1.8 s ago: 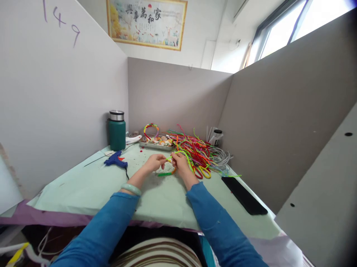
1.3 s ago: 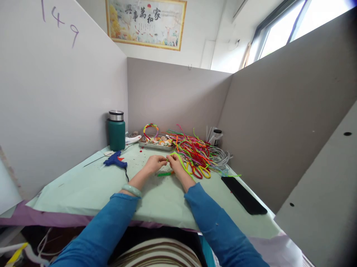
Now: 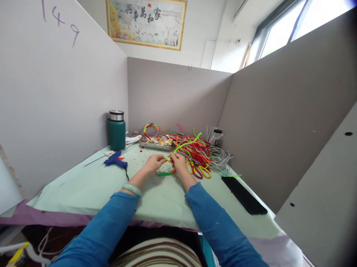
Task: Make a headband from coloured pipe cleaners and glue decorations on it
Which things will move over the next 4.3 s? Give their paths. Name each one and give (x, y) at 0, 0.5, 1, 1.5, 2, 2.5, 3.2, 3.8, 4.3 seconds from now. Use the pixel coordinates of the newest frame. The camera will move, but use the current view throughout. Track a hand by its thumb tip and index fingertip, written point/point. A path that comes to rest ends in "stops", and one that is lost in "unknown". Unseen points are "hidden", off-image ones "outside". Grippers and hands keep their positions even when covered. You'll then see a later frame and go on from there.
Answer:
lime green pipe cleaner: (186, 143) (188, 153) (188, 153) (186, 146) (187, 148) (190, 142) (195, 148) stops
left hand: (167, 160)/(166, 163) (168, 159)/(167, 161) (166, 160)/(165, 164) (164, 158)/(164, 162) (164, 159)/(165, 163) (162, 158)/(164, 162) (156, 168)/(158, 169) (163, 170)/(165, 172) (167, 160)/(166, 163)
right hand: (171, 153)/(171, 158) (173, 152)/(172, 155) (176, 150)/(176, 155) (169, 154)/(170, 159) (167, 156)/(168, 161) (170, 155)/(171, 160) (175, 153)/(177, 157) (176, 152)/(178, 157) (178, 150)/(179, 156)

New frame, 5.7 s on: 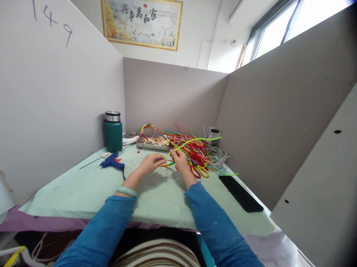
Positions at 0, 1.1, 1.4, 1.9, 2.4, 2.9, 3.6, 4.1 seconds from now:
multicoloured wrapped headband: (167, 164) (167, 165) (168, 164) (168, 164) (168, 165) (166, 162) (158, 166) (158, 168)
lime green pipe cleaner: (192, 140) (188, 136) (190, 136) (184, 138) (186, 143) (175, 147) (169, 153) (159, 156)
left hand: (166, 161)/(165, 162) (165, 160)/(166, 162) (166, 162)/(165, 163) (166, 163)/(167, 158) (165, 161)/(168, 156) (162, 157)/(163, 159) (159, 153)/(160, 155) (157, 149)/(157, 156)
right hand: (172, 151)/(171, 155) (173, 150)/(174, 157) (172, 151)/(174, 157) (171, 151)/(173, 158) (172, 150)/(170, 156) (176, 148)/(172, 153) (160, 163)/(160, 164) (164, 160)/(163, 163)

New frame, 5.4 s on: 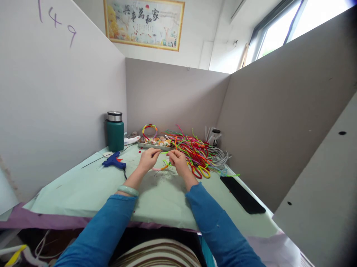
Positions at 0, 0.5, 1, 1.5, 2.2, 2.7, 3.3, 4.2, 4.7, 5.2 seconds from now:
multicoloured wrapped headband: (162, 168) (161, 168) (157, 168) (157, 159) (160, 165) (159, 165) (160, 165) (164, 163) stops
left hand: (158, 152)/(162, 151) (159, 152)/(162, 151) (158, 151)/(161, 150) (152, 147)/(155, 145) (161, 154)/(163, 151) (161, 154)/(163, 153) (161, 155)/(162, 154) (163, 158)/(163, 159) (163, 161)/(167, 159) (163, 158)/(165, 157)
right hand: (170, 153)/(168, 156) (165, 155)/(166, 157) (159, 158)/(161, 161) (165, 154)/(167, 159) (163, 156)/(161, 161) (162, 157)/(160, 160) (162, 158)/(160, 163) (168, 155)/(166, 156) (168, 156)/(166, 156) (173, 155)/(170, 157)

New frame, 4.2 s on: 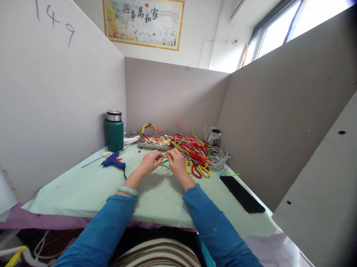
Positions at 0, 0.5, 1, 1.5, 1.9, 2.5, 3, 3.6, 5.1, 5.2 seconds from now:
multicoloured wrapped headband: (163, 162) (165, 163) (164, 163) (162, 166) (162, 166) (157, 167) (159, 170) (159, 171) (161, 168) (162, 168)
left hand: (162, 158)/(163, 159) (163, 161)/(167, 158) (162, 157)/(165, 156) (160, 153)/(162, 152) (158, 150)/(160, 150) (157, 151)/(159, 150) (159, 151)/(160, 152) (158, 151)/(159, 152) (161, 154)/(161, 155) (161, 155)/(162, 156)
right hand: (168, 154)/(165, 155) (168, 156)/(166, 156) (173, 155)/(170, 156) (170, 158)/(169, 158) (174, 152)/(171, 152) (160, 166)/(160, 167) (161, 161)/(163, 167) (163, 159)/(160, 160) (168, 154)/(164, 154) (169, 154)/(165, 154)

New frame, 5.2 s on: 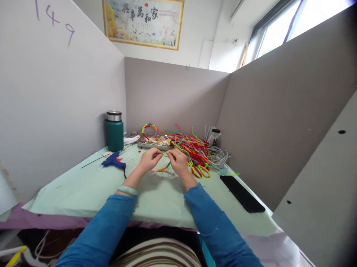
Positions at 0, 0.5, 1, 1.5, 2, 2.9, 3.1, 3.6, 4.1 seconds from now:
left hand: (161, 155)/(162, 156) (166, 159)/(163, 159) (165, 158)/(166, 156) (161, 152)/(162, 152) (159, 150)/(159, 152) (156, 148)/(156, 150) (154, 147)/(156, 150) (158, 151)/(162, 149) (156, 151)/(159, 151)
right hand: (169, 154)/(165, 154) (168, 154)/(165, 156) (168, 155)/(165, 159) (172, 148)/(165, 156) (170, 154)/(169, 153) (168, 156)/(168, 156) (166, 157)/(166, 157) (162, 162)/(162, 158) (161, 159)/(160, 161)

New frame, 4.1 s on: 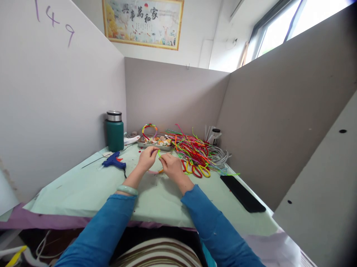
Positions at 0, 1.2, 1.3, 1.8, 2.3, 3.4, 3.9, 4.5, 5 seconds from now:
lime green pipe cleaner: (160, 154) (167, 155) (167, 154) (164, 153) (167, 153) (180, 185) (182, 190) (165, 154) (164, 156)
left hand: (157, 151)/(160, 150) (165, 157)/(166, 156) (164, 154)/(165, 154) (158, 150)/(158, 151) (157, 149)/(158, 151) (161, 152)/(162, 152) (160, 153)/(162, 153) (162, 155)/(164, 156) (165, 158)/(166, 156)
right hand: (161, 159)/(160, 161) (169, 154)/(167, 157) (171, 151)/(168, 155) (168, 155)/(168, 154) (175, 149)/(173, 149) (163, 157)/(162, 160) (162, 159)/(161, 161) (168, 153)/(166, 155) (167, 156)/(167, 162)

